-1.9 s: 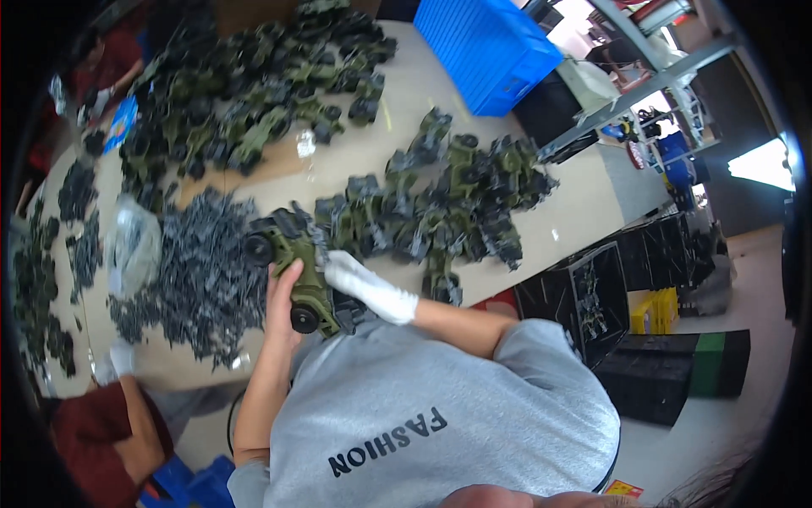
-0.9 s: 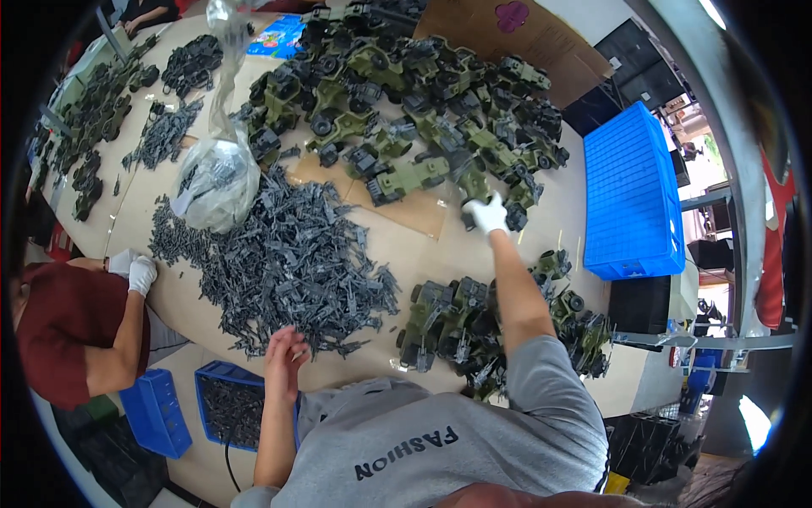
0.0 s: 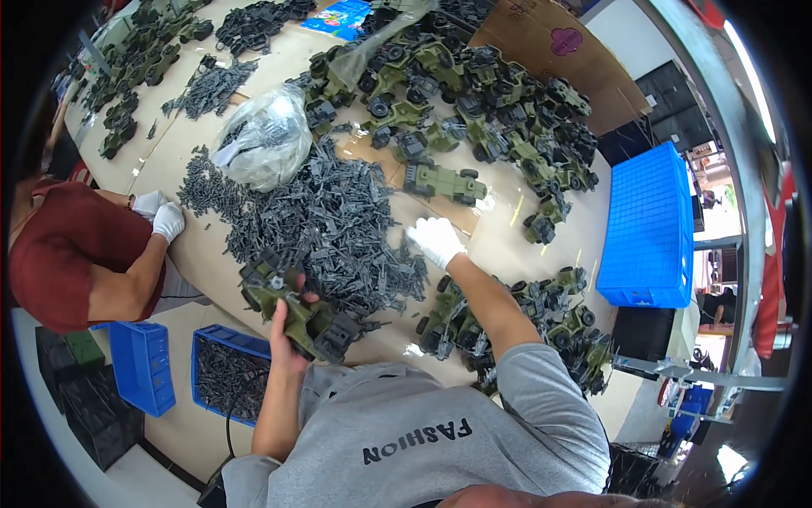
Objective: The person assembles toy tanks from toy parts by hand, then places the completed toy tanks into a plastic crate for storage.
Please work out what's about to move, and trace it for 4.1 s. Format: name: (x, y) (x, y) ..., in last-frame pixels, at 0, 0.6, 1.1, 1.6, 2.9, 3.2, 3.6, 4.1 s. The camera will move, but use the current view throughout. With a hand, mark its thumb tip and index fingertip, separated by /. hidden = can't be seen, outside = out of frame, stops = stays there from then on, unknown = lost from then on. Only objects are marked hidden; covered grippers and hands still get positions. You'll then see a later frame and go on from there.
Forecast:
green toy military vehicle: (299, 309) (391, 340) (381, 366) (387, 378) (408, 398) (447, 367) (567, 372) hidden
green toy military vehicle: (444, 184) (444, 184) (444, 184) (444, 184) (444, 184) (444, 184) (444, 184) (429, 164)
small gray plastic toy gun: hidden (454, 359) (440, 370) (426, 381) (442, 380) hidden hidden hidden
left hand: (278, 299)/(301, 278) (375, 324)/(401, 311) (375, 353)/(390, 348) (391, 371)/(396, 359) (402, 410)/(405, 388) (438, 347)/(450, 346) (412, 338)/(422, 327) (322, 310)/(329, 302)
right hand: (418, 242)/(416, 235) (481, 331)/(459, 338) (443, 389)/(435, 391) (447, 384)/(422, 390) (450, 389)/(437, 363) (468, 409)/(465, 368) (589, 359)/(600, 360) (448, 185)/(453, 163)

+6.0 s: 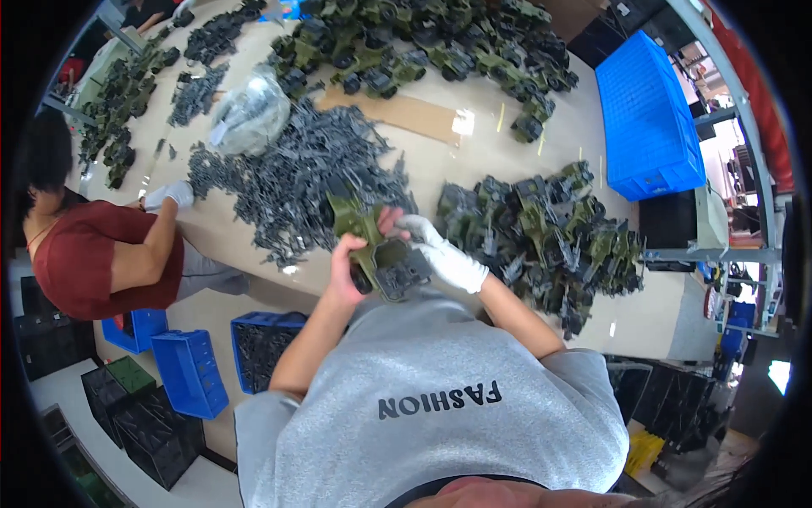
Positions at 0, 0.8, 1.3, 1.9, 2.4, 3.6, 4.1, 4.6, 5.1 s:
green toy military vehicle: (377, 248) (385, 260) (385, 268) (394, 270) (627, 228) hidden hidden hidden hidden
green toy military vehicle: (532, 117) (532, 117) (532, 117) (532, 117) (532, 117) (345, 215) (317, 235) (359, 246) (375, 255)
left hand: (353, 239)/(381, 210) (380, 265)/(393, 257) (380, 276)/(392, 267) (390, 288)/(395, 267) (471, 235)/(481, 218) (332, 188)/(344, 187) (301, 217)/(310, 211) (350, 230)/(364, 230) (366, 245)/(379, 240)
right hand: (414, 237)/(408, 227) (442, 281)/(429, 274) (456, 262)/(421, 261) (454, 265)/(441, 247) (629, 255)/(632, 246) (417, 185)/(426, 186) (411, 198)/(420, 206) (422, 229)/(400, 248) (433, 251)/(404, 260)

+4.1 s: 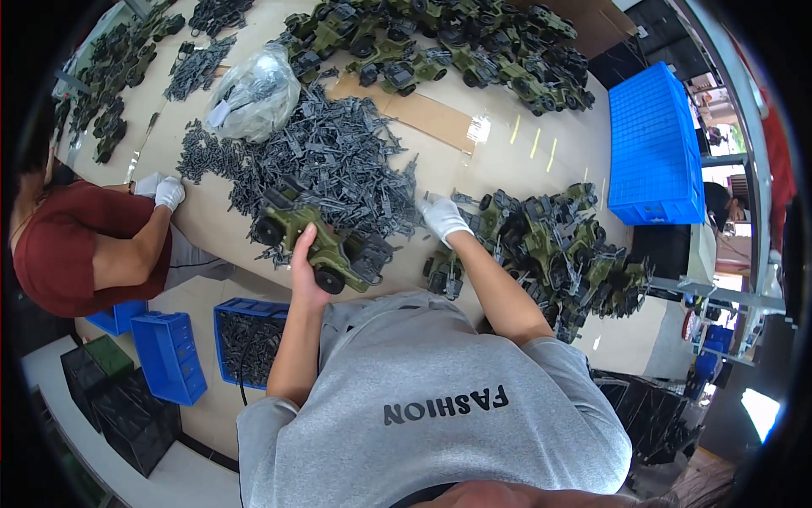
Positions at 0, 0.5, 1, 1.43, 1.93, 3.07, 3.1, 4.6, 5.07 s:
green toy military vehicle: (320, 239) (366, 258) (384, 272) (397, 287) (515, 243) hidden hidden (529, 300) (529, 300)
green toy military vehicle: hidden hidden hidden (501, 139) (501, 139) (336, 219) (337, 220) (392, 266) (400, 272)
small gray plastic toy gun: hidden (424, 269) (429, 285) (445, 262) hidden hidden hidden hidden hidden
left hand: (308, 224)/(317, 217) (365, 247)/(379, 246) (385, 269)/(397, 261) (410, 294)/(407, 275) (511, 279)/(503, 254) (320, 208)/(335, 201) (321, 208)/(337, 201) (397, 280)/(414, 275) (416, 302)/(413, 271)
right hand: (418, 204)/(425, 213) (446, 257)/(418, 271) (457, 282)/(421, 283) (459, 283)/(431, 273) (559, 247)/(560, 240) (425, 193)/(421, 177) (428, 189)/(424, 174) (474, 302)/(436, 297) (475, 287)/(443, 276)

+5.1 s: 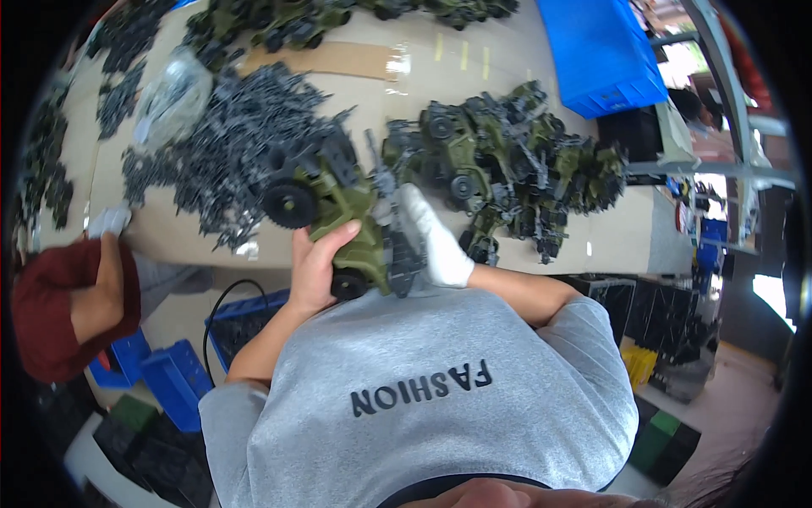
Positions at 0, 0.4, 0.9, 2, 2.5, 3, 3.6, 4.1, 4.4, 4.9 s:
green toy military vehicle: (454, 155) (454, 155) (454, 155) (454, 155) (454, 155) (454, 155) (454, 155) (454, 155) (433, 178) (431, 175)
green toy military vehicle: (340, 213) (527, 136) hidden hidden hidden hidden hidden hidden hidden hidden
green toy military vehicle: hidden (296, 32) (296, 32) (258, 198) (296, 204) (304, 205) (318, 208) (305, 209) (269, 241) (333, 176)
left hand: (348, 228)/(341, 200) (465, 164)/(465, 141) (247, 173)/(254, 166) (235, 173)/(256, 146) (302, 177)/(335, 151) (288, 190)/(324, 195) (323, 198)/(338, 192) (298, 198)/(319, 183) (264, 231)/(276, 221) (338, 166)/(328, 165)
right hand: (412, 194)/(379, 198) (559, 150)/(554, 136) (307, 55)/(315, 17) (332, 121)/(333, 114) (386, 150)/(376, 153) (400, 172)/(370, 196) (409, 165)/(362, 190) (374, 197)/(359, 199) (429, 209)/(454, 172) (414, 196)/(432, 180)

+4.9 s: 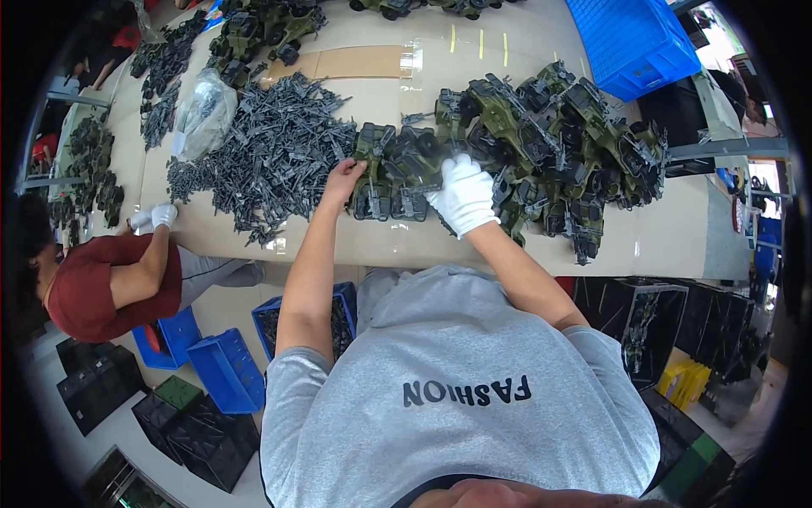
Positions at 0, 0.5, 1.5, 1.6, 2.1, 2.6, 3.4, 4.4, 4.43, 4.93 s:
green toy military vehicle: (429, 165) (515, 200) hidden hidden hidden hidden hidden hidden hidden hidden
green toy military vehicle: (373, 171) (375, 162) (370, 170) (372, 173) (364, 151) (345, 85) (660, 305) hidden hidden hidden
pair of green toy military vehicles: hidden (494, 120) (483, 137) (483, 140) (459, 127) (584, 177) (658, 364) hidden hidden hidden
left hand: (365, 161)/(360, 160) (406, 181)/(391, 176) (419, 179)/(388, 176) (417, 181)/(387, 176) (392, 151)/(367, 148) (420, 99)/(391, 75) (669, 328)/(664, 308) (657, 320)/(655, 316) (650, 310)/(648, 307) (507, 201)/(506, 184)
right hand: (432, 189)/(450, 172) (520, 195)/(516, 193) (482, 132)/(498, 125) (473, 137)/(492, 128) (454, 138)/(469, 130) (574, 211)/(587, 200) (652, 367)/(654, 368) (661, 333)/(660, 329) (659, 324)/(657, 320) (540, 248)/(545, 242)

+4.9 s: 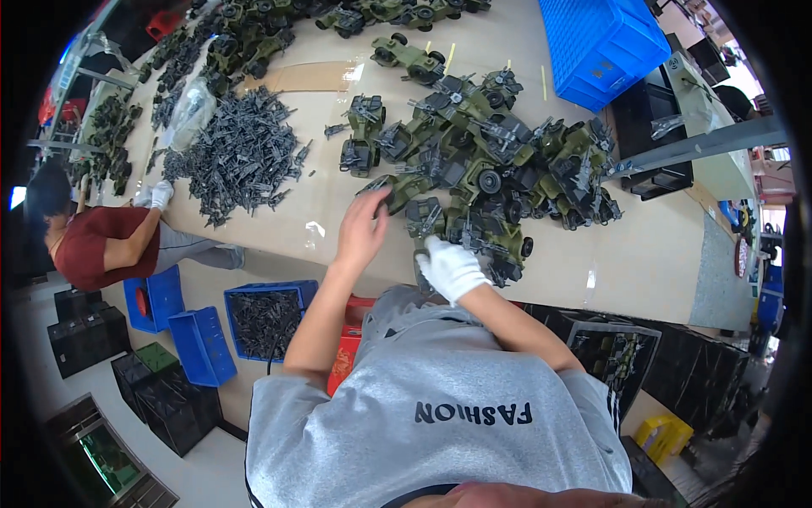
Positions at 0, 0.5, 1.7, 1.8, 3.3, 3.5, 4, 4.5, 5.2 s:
pair of green toy military vehicles: (364, 135) (364, 135) (375, 134) (375, 134) (610, 331) (603, 384) (566, 361) (587, 373) (587, 373)
pair of green toy military vehicles: (416, 210) (400, 228) (395, 224) (396, 225) (605, 421) (566, 424) (553, 413) (558, 411) (564, 415)
left hand: (381, 205)/(378, 188) (360, 232)/(356, 197) (397, 140)/(375, 137) (398, 140)/(374, 136) (581, 351)/(619, 312) (585, 393)/(605, 373) (553, 359)/(566, 361) (547, 424)/(572, 416) (543, 410)/(565, 418)
right hand: (423, 257)/(434, 252) (403, 249)/(415, 231) (372, 229)/(417, 217) (372, 228)/(417, 217) (595, 421)/(610, 420) (573, 424)/(565, 425) (570, 405)/(558, 416) (562, 410)/(556, 417) (552, 426)/(551, 423)

